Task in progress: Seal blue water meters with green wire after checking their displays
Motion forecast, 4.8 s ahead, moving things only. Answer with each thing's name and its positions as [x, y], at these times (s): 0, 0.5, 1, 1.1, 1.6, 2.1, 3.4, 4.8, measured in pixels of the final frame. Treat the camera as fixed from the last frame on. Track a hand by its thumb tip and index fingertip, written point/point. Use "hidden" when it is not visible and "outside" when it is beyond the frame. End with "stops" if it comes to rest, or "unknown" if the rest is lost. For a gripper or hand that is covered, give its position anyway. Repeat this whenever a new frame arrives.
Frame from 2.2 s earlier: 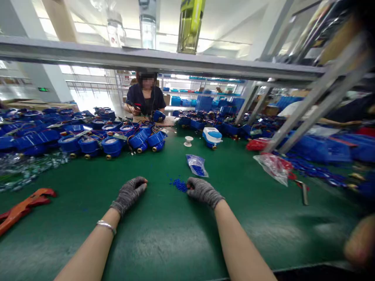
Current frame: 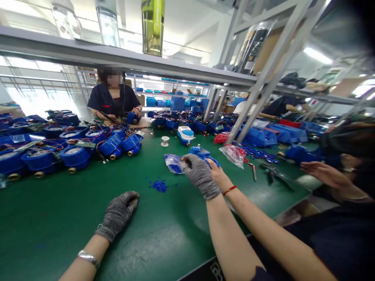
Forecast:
blue water meter: [203, 158] [202, 165] [201, 172] [204, 180] [151, 236] [126, 247] [136, 244] [137, 244]
left hand: [136, 199]/[138, 196] [136, 198]/[137, 193] [129, 193]/[129, 188] [123, 190]/[123, 185] [130, 203]/[142, 194] [112, 190]/[117, 188] [121, 201]/[130, 198] [120, 205]/[129, 201]

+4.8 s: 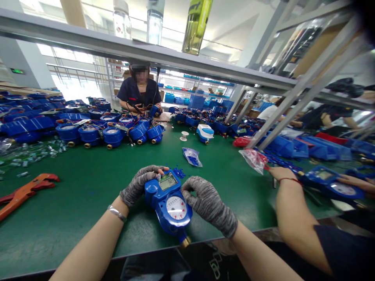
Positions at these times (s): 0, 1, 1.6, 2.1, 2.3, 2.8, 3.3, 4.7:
blue water meter: [169, 203] [171, 203] [170, 201] [160, 199] [160, 199] [162, 194] [169, 200] [155, 204]
right hand: [185, 190]/[184, 193] [199, 178]/[194, 177] [190, 172]/[190, 174] [163, 202]/[161, 206] [162, 201]/[160, 205] [160, 220]/[157, 212] [188, 176]/[186, 173] [188, 183]/[187, 183]

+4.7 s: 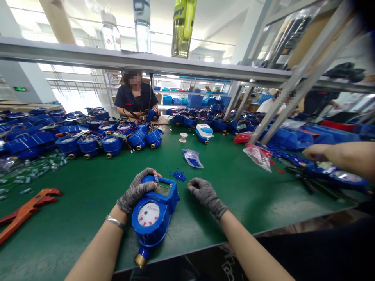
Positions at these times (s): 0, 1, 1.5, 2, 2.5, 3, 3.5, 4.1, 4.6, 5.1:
left hand: [157, 183]/[158, 174] [161, 188]/[160, 180] [161, 188]/[161, 180] [162, 189]/[161, 180] [162, 188]/[161, 181] [162, 188]/[161, 180] [164, 190]/[162, 180] [164, 190]/[163, 181] [154, 220]/[144, 189] [144, 225]/[148, 195]
right hand: [190, 187]/[189, 187] [184, 201]/[179, 199] [181, 196]/[181, 198] [182, 201]/[178, 199] [182, 201]/[179, 199] [183, 196]/[182, 198] [184, 204]/[179, 200] [179, 197]/[181, 205] [182, 200]/[182, 207] unknown

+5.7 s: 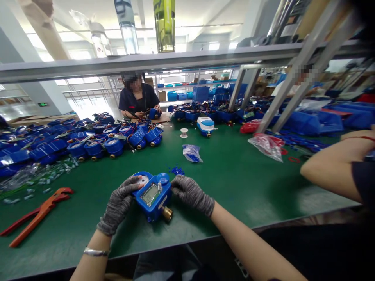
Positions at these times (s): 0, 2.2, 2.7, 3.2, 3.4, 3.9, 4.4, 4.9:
green wire with small seal: hidden hidden [131, 231] [126, 270] [130, 272] [123, 259] [125, 226] [127, 201]
left hand: [137, 193]/[142, 186] [53, 162]/[55, 160] [120, 230]/[126, 224] [126, 267]/[132, 257] [127, 273]/[135, 257] [136, 277]/[138, 264] [139, 269]/[139, 264] [132, 177]/[135, 177]

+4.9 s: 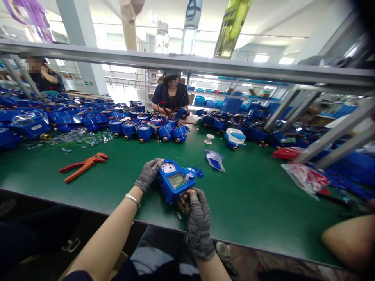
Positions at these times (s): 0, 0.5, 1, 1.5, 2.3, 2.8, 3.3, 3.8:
green wire with small seal: [156, 178] [159, 163] [122, 176] [154, 170] [155, 169] stops
left hand: [165, 160]/[164, 162] [158, 171]/[153, 170] [126, 177]/[137, 184] [156, 185]/[163, 177] [156, 185]/[162, 178] [156, 185]/[161, 177] [156, 185]/[161, 177] [153, 186]/[160, 181]
right hand: [192, 193]/[189, 195] [198, 175]/[194, 184] [209, 214]/[212, 214] [203, 207]/[205, 213] [198, 206]/[203, 219] [195, 204]/[202, 221] [193, 204]/[200, 220] [188, 202]/[196, 217]

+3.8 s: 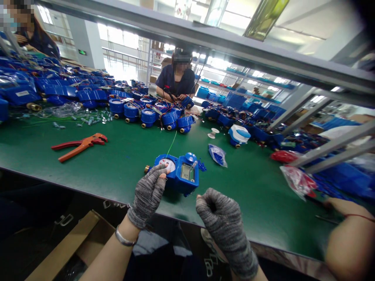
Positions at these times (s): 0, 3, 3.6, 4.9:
green wire with small seal: [167, 158] [202, 194] [204, 198] hidden
left hand: [162, 177]/[169, 172] [202, 200]/[198, 198] [200, 201]/[196, 199] unknown

